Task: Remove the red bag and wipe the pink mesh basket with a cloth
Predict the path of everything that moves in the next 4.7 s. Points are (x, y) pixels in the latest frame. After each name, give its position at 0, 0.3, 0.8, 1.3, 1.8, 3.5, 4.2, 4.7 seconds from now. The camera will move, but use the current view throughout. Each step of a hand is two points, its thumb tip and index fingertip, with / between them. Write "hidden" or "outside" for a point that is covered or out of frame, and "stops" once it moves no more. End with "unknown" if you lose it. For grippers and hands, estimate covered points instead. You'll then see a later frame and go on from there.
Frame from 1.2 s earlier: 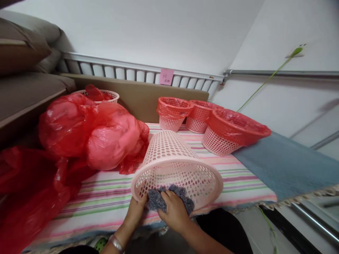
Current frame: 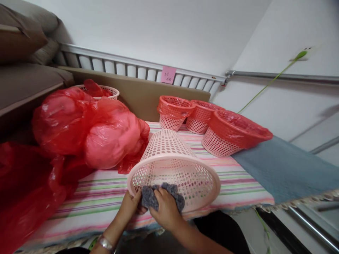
gray cleaning cloth: (162, 195) (162, 178) (174, 162) (163, 193) (175, 164) (172, 164) (168, 181) (168, 169)
left hand: (146, 187)/(144, 193) (145, 185)/(144, 194) (139, 176)/(140, 183) (143, 180)/(143, 191) (146, 183)/(148, 197) (144, 180)/(145, 191) (150, 190)/(155, 198) (146, 185)/(145, 193)
right hand: (151, 202)/(153, 189) (155, 178)/(156, 169) (158, 154)/(160, 149) (152, 198)/(153, 186) (159, 154)/(159, 151) (155, 154)/(157, 150) (160, 170)/(160, 164) (157, 153)/(157, 149)

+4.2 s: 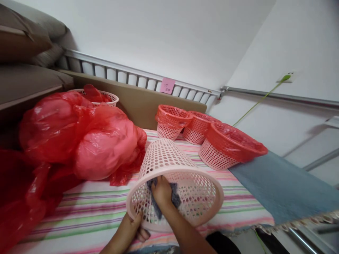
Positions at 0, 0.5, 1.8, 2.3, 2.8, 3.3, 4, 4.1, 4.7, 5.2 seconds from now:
pink mesh basket: (172, 185) (169, 183) (171, 183) (164, 182) (167, 183) (167, 179) (164, 181) (165, 180) (166, 176) (164, 178)
gray cleaning cloth: (163, 196) (164, 182) (162, 184) (157, 220) (158, 187) (161, 180) (155, 204) (156, 190) (160, 176) (160, 201)
left hand: (144, 207)/(148, 216) (139, 200)/(138, 210) (140, 199)/(139, 203) (137, 197)/(135, 200) (136, 197)/(137, 204) (136, 194)/(136, 206) (137, 196)/(137, 203) (136, 196)/(137, 204) (137, 194)/(138, 208) (137, 195)/(138, 207)
right hand: (155, 182)/(156, 176) (152, 163)/(153, 158) (155, 161)/(155, 157) (146, 218)/(146, 207) (152, 169)/(154, 163) (153, 163)/(154, 158) (149, 187)/(150, 180) (151, 175)/(152, 169) (152, 160)/(153, 153) (158, 181)/(157, 171)

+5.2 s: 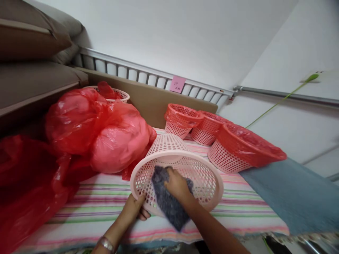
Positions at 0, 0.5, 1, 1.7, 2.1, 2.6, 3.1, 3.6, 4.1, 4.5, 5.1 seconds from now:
pink mesh basket: (174, 176) (175, 175) (176, 177) (177, 174) (177, 173) (172, 175) (177, 174) (178, 173) (182, 178) (183, 175) (179, 173)
gray cleaning cloth: (171, 198) (161, 185) (157, 197) (159, 172) (163, 167) (157, 203) (167, 175) (167, 175) (171, 195) (164, 189) (169, 172)
left hand: (148, 189)/(149, 201) (148, 190)/(149, 201) (149, 189)/(151, 199) (150, 191)/(151, 205) (144, 187)/(142, 194) (141, 187)/(140, 196) (149, 193)/(153, 212) (151, 194)/(154, 211) (153, 195)/(153, 195) (157, 194)/(155, 193) (150, 188)/(151, 203)
right hand: (168, 178)/(167, 168) (157, 197)/(156, 181) (155, 204)/(154, 188) (158, 166)/(160, 160) (159, 157)/(160, 153) (154, 203)/(153, 195) (162, 165)/(162, 162) (162, 166)/(162, 163) (172, 192)/(171, 183) (165, 183)/(161, 173) (163, 160)/(163, 157)

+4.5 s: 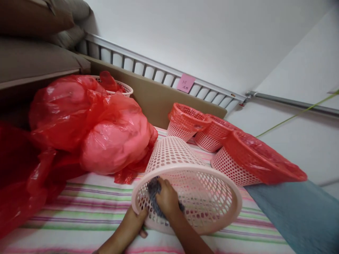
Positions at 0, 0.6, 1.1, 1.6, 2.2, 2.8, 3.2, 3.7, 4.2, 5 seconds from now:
pink mesh basket: (183, 186) (179, 183) (175, 185) (175, 186) (175, 184) (181, 183) (177, 184) (177, 189) (180, 184) (175, 186)
gray cleaning cloth: (159, 198) (167, 178) (160, 223) (159, 227) (158, 195) (168, 175) (156, 194) (157, 196) (155, 205) (151, 223)
left hand: (151, 205)/(149, 202) (144, 197)/(143, 215) (146, 201)/(144, 208) (145, 200)/(144, 208) (144, 199)/(143, 210) (144, 199)/(144, 211) (144, 200)/(143, 212) (139, 196)/(140, 204) stops
right hand: (161, 191)/(158, 179) (162, 164)/(162, 161) (158, 218)/(155, 202) (158, 220)/(154, 203) (160, 187)/(159, 180) (161, 161)/(163, 156) (154, 185)/(155, 177) (156, 189)/(156, 181) unknown

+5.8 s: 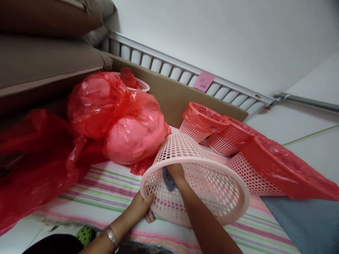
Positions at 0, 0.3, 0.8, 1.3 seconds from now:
pink mesh basket: (190, 181) (190, 183) (195, 188) (193, 182)
gray cleaning cloth: (169, 179) (165, 210) (171, 202) hidden
right hand: (168, 164)/(169, 159) (165, 195)/(165, 184) (172, 189)/(173, 180) unknown

